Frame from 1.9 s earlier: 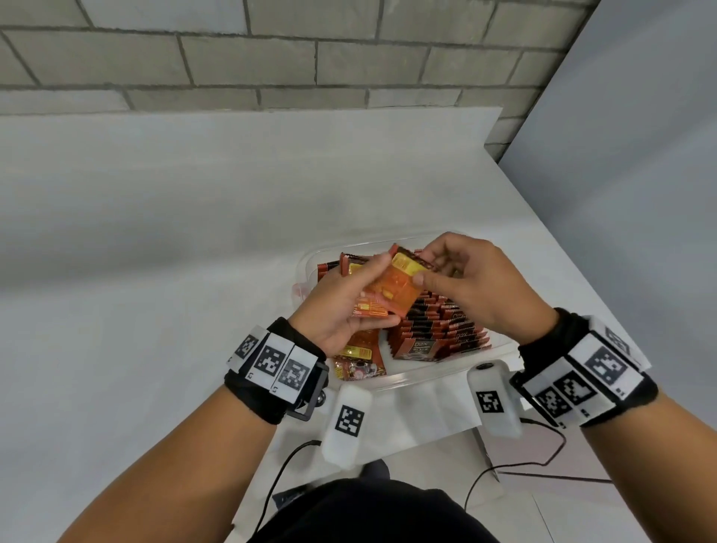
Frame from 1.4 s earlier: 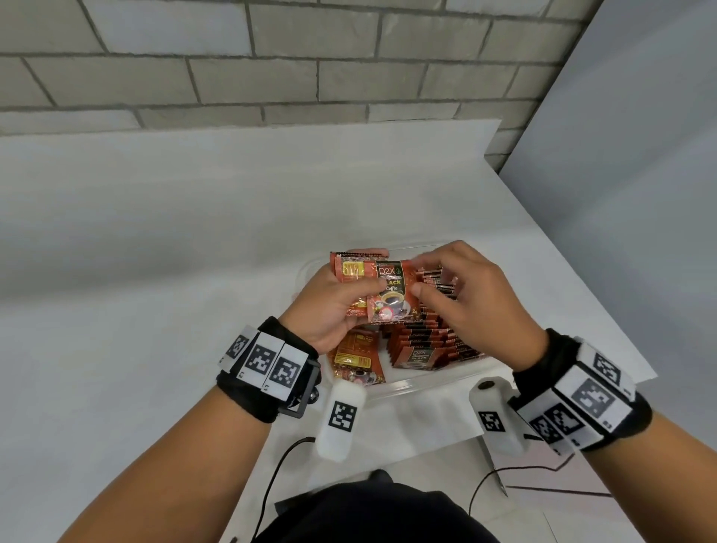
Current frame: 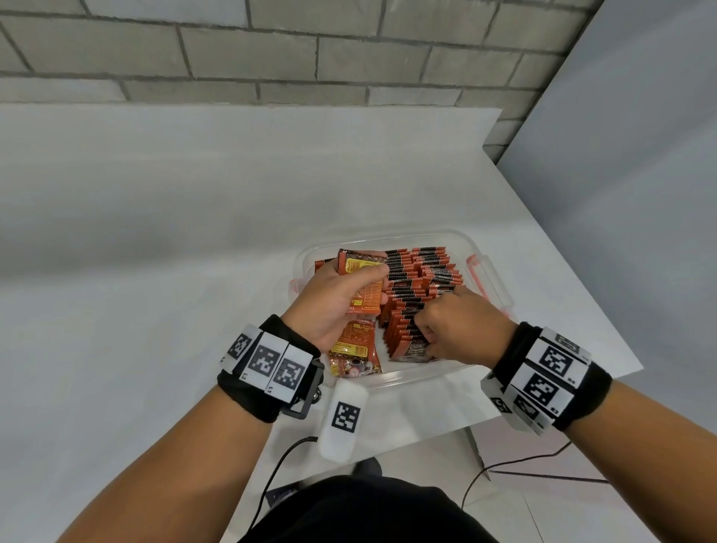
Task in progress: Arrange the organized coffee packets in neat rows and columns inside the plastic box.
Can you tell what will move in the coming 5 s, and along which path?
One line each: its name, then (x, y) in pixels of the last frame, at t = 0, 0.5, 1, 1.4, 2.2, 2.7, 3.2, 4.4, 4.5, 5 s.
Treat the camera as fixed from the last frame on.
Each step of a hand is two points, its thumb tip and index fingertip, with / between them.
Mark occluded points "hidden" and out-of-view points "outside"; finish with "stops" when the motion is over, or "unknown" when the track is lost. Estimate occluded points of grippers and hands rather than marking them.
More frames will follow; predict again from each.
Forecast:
orange coffee packet: hidden (373, 285) (411, 276) (408, 271) (419, 296) (416, 347) (416, 351) (427, 352) stops
small stack of orange coffee packets: (362, 281) (359, 278) (372, 277) (367, 266) (362, 274) (356, 277) (360, 279) (410, 264) (414, 268) (426, 274)
left hand: (388, 265)/(392, 265) (381, 269)/(388, 268) (409, 259)/(414, 266) (398, 273)/(409, 261) (391, 269)/(389, 264) (382, 262)/(383, 264) (382, 266)/(384, 268) (400, 263)/(402, 250) (404, 266)/(408, 252) (406, 268)/(397, 272)
right hand: (428, 342)/(433, 339) (422, 352)/(435, 331) (424, 270)/(430, 263) (411, 292)/(409, 279) (433, 298)/(436, 291) (425, 345)/(429, 344) (427, 347)/(439, 345) (429, 291)/(431, 259) (426, 290)/(432, 257) (427, 293)/(437, 287)

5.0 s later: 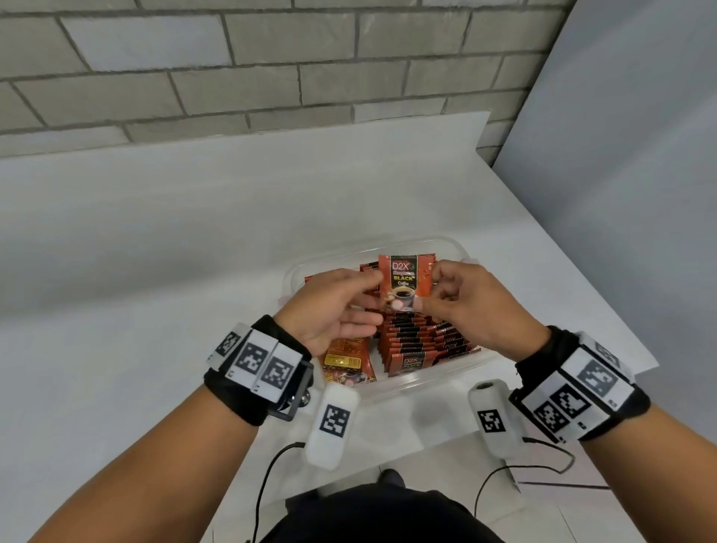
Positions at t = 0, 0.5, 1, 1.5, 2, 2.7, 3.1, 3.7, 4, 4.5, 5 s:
small stack of orange coffee packets: (406, 282) (411, 331) (411, 337) (412, 355) (411, 360) (411, 365) hidden hidden hidden hidden hidden
left hand: (384, 278)/(380, 282) (374, 282)/(366, 302) (379, 294)/(370, 311) (384, 300)/(372, 319) (385, 302)/(374, 320) (386, 308)/(377, 325) (381, 299)/(380, 324) (383, 295)/(374, 325) (382, 292)/(380, 323) (381, 286)/(388, 317) (323, 246)/(343, 265)
right hand: (408, 301)/(418, 295) (430, 331)/(394, 284) (424, 327)/(421, 328) (426, 348)/(423, 346) (433, 340)/(429, 349) (427, 362)/(437, 345) (423, 324)/(408, 331) (419, 314)/(401, 312) (415, 315)/(399, 315) (415, 305)/(394, 291) (388, 301)/(375, 281)

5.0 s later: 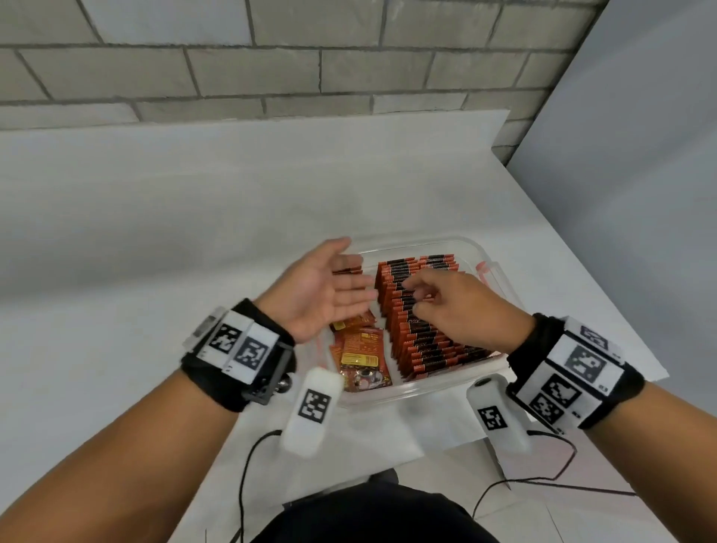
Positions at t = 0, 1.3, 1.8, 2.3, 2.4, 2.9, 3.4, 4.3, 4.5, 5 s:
bunch of orange coffee packets: (354, 321) (354, 321) (354, 321) (349, 329) (349, 332) (353, 354) (348, 338) (378, 253) (388, 254) (406, 276)
short row of orange and black coffee packets: (350, 270) (331, 283) (331, 278) (335, 281) (335, 281) (335, 281) (335, 281) hidden hidden hidden
left hand: (350, 243)/(366, 264) (310, 292)/(310, 277) (310, 291)/(311, 279) (310, 290)/(311, 279) (310, 290)/(311, 279) (310, 291)/(310, 279) (309, 290)/(311, 278) (384, 255)/(394, 237) (383, 258)/(396, 240) (397, 262)/(405, 260)
right hand: (411, 303)/(398, 281) (349, 289)/(355, 283) (348, 294)/(348, 283) (346, 356)/(333, 308) (348, 370)/(331, 310) (354, 357)/(327, 314) (343, 340)/(328, 322) (383, 264)/(394, 224) (412, 257)/(402, 246) (441, 277)/(431, 258)

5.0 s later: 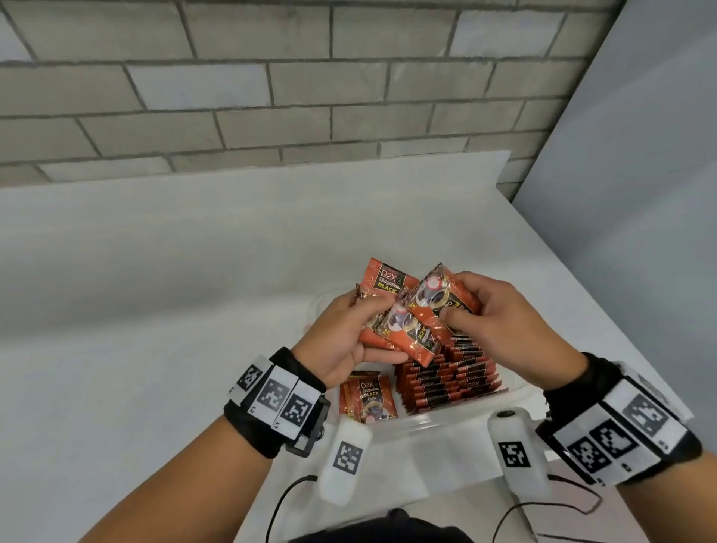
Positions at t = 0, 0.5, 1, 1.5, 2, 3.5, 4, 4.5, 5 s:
bunch of orange coffee packets: (406, 310) (402, 293) (401, 295) (394, 296) (394, 323) (371, 298) (361, 301) (364, 304) (366, 307)
orange coffee packet: hidden hidden hidden hidden hidden (443, 300) (432, 402) stops
left hand: (394, 297)/(403, 295) (383, 291)/(396, 275) (374, 283)/(393, 289) (408, 289)/(419, 276) (421, 311)/(424, 304) (397, 277)/(402, 270) (376, 279)/(385, 275) (380, 282)/(388, 277) (382, 286)/(390, 280)
right hand: (437, 311)/(426, 293) (440, 305)/(426, 294) (433, 297)/(423, 284) (413, 297)/(401, 272) (379, 367)/(365, 254) (460, 305)/(451, 292) (443, 383)/(428, 393) (438, 389)/(433, 392) (444, 391)/(441, 400)

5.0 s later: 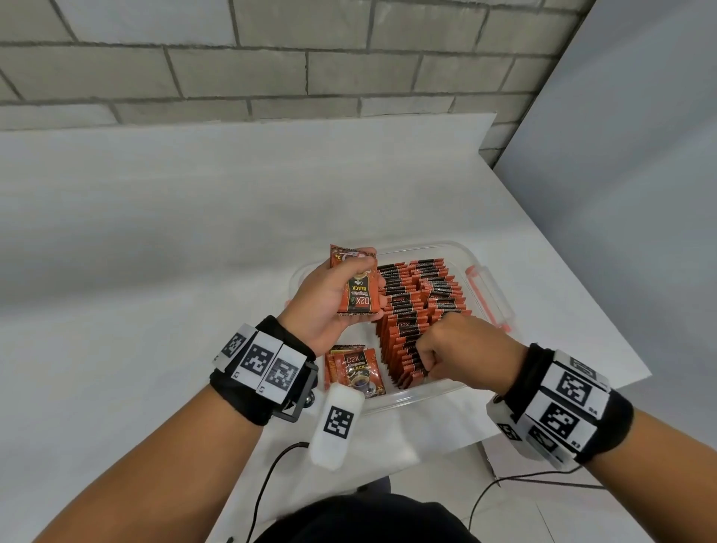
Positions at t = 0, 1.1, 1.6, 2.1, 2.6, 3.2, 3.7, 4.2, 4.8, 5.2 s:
bunch of orange coffee packets: (355, 281) (384, 286) (393, 291) (377, 284) (384, 289) (379, 290) (393, 291) stops
orange coffee packet: hidden (424, 279) (444, 287) (471, 355) (468, 355) (465, 355) hidden hidden hidden hidden
orange coffee packet: hidden hidden hidden hidden hidden hidden (421, 306) (429, 291) (486, 344) (476, 360)
left hand: (372, 257)/(379, 252) (414, 285)/(420, 265) (427, 295)/(435, 269) (400, 263)/(410, 253) (407, 269)/(415, 264) (383, 282)/(405, 264) (427, 293)/(428, 271) (428, 328)/(436, 289) (423, 305)/(428, 273) (424, 297)/(429, 271)
right hand: (432, 363)/(429, 372) (427, 293)/(433, 275) (457, 289)/(449, 279) (479, 346)/(459, 353) (476, 333)/(479, 351) (470, 347)/(470, 349) (432, 299)/(432, 272) (441, 283)/(434, 261) (494, 330)/(486, 334) (482, 347)/(478, 355)

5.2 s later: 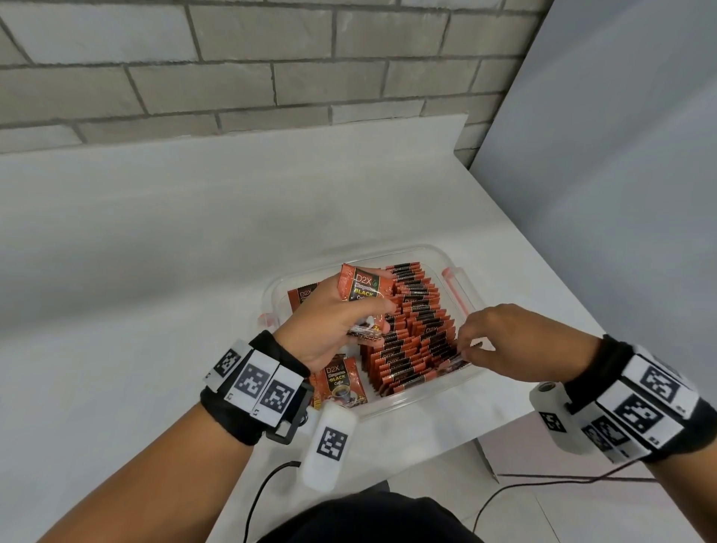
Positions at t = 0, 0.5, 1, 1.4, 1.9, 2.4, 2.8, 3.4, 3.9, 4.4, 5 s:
bunch of orange coffee packets: (365, 300) (360, 303) (358, 306) (357, 307) (355, 305) (342, 300) (343, 300) (341, 302) (341, 301) (367, 301) (468, 339)
orange coffee packet: hidden hidden hidden hidden (373, 305) (401, 313) (410, 378) (406, 383) (402, 381) hidden hidden
left hand: (394, 304)/(399, 277) (391, 304)/(394, 279) (388, 306)/(391, 286) (382, 299)/(387, 281) (378, 299)/(384, 288) (363, 273)/(369, 277) (363, 277)/(370, 277) (362, 278)/(369, 278) (360, 279)/(369, 278) (378, 307)/(381, 284) (372, 283)/(374, 300)
right hand: (459, 350)/(456, 357) (451, 345)/(442, 356) (452, 341)/(453, 349) (451, 345)/(454, 348) (432, 341)/(441, 339) (413, 308)/(408, 306) (416, 371)/(409, 376) (419, 363)/(410, 377) (421, 366)/(415, 368) (399, 294)/(395, 281) (472, 326)/(469, 330)

